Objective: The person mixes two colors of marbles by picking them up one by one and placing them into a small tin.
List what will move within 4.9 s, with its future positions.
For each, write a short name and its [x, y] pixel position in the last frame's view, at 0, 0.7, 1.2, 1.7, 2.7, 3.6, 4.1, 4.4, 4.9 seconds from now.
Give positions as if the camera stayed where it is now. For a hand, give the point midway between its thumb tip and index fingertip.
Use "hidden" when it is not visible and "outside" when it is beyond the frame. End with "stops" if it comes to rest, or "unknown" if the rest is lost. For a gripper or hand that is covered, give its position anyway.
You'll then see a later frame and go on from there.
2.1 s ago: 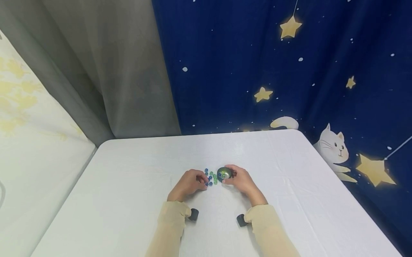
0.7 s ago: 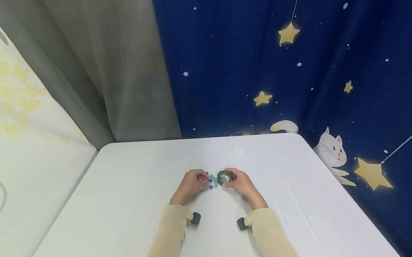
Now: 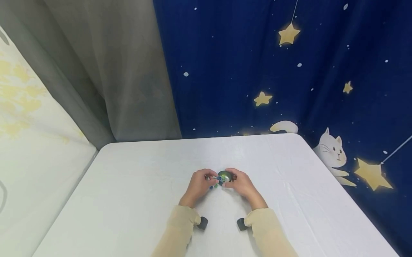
left hand: [214, 179] [217, 178] [216, 178] [213, 178] [205, 178] [204, 183] stops

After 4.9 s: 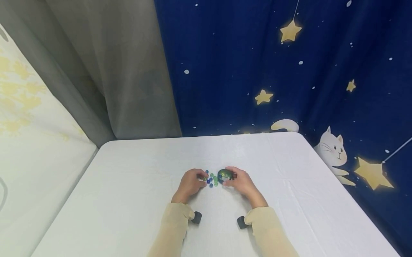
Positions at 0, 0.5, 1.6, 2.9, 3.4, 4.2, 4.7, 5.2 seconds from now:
pale green glass marble: [205, 178] [205, 177] [207, 169] [219, 168] [221, 169] hidden hidden hidden
left hand: [203, 181] [202, 180] [203, 171] [216, 170] [217, 170] [214, 169] [209, 168] [207, 174]

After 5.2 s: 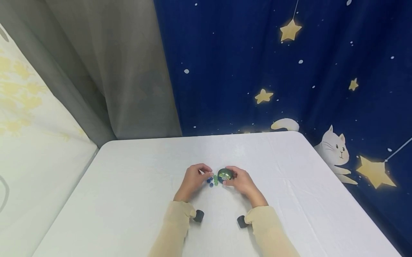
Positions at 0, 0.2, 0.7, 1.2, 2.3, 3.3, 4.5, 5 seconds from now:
blue glass marble: [211, 185] [211, 185] [211, 185] [211, 185] [211, 184] [212, 174] [218, 168] [218, 168]
left hand: [208, 174] [208, 177] [208, 184] [208, 186] [208, 185] [208, 176] [215, 169] [214, 168]

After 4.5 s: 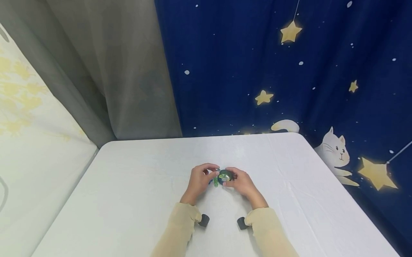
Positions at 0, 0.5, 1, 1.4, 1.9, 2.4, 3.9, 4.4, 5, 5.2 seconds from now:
left hand: [215, 170] [215, 169] [215, 170] [213, 169] [208, 173] [205, 178] [205, 184] [205, 184] [205, 179] [205, 178]

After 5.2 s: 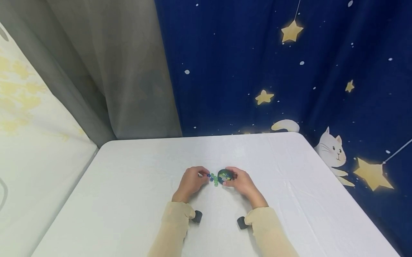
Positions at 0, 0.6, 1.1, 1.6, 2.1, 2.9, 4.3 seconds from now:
dark blue glass marble: [209, 175] [213, 174] [216, 172] [221, 170] [222, 170] hidden hidden
left hand: [205, 177] [208, 175] [212, 174] [217, 171] [218, 171] [215, 170] [205, 175]

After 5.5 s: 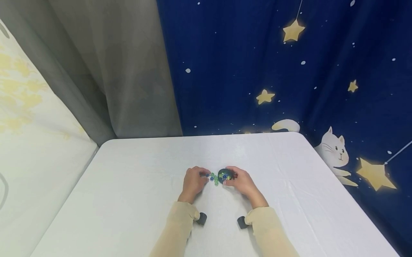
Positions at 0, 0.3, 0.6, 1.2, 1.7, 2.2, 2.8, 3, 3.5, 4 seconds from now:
light blue glass marble: [208, 173] [208, 175] [208, 174] [207, 174] [208, 172] [211, 169] [213, 168] [215, 168] [220, 169] [221, 169]
left hand: [205, 177] [205, 177] [204, 177] [204, 176] [204, 173] [207, 169] [210, 168] [211, 168] [216, 168] [218, 169]

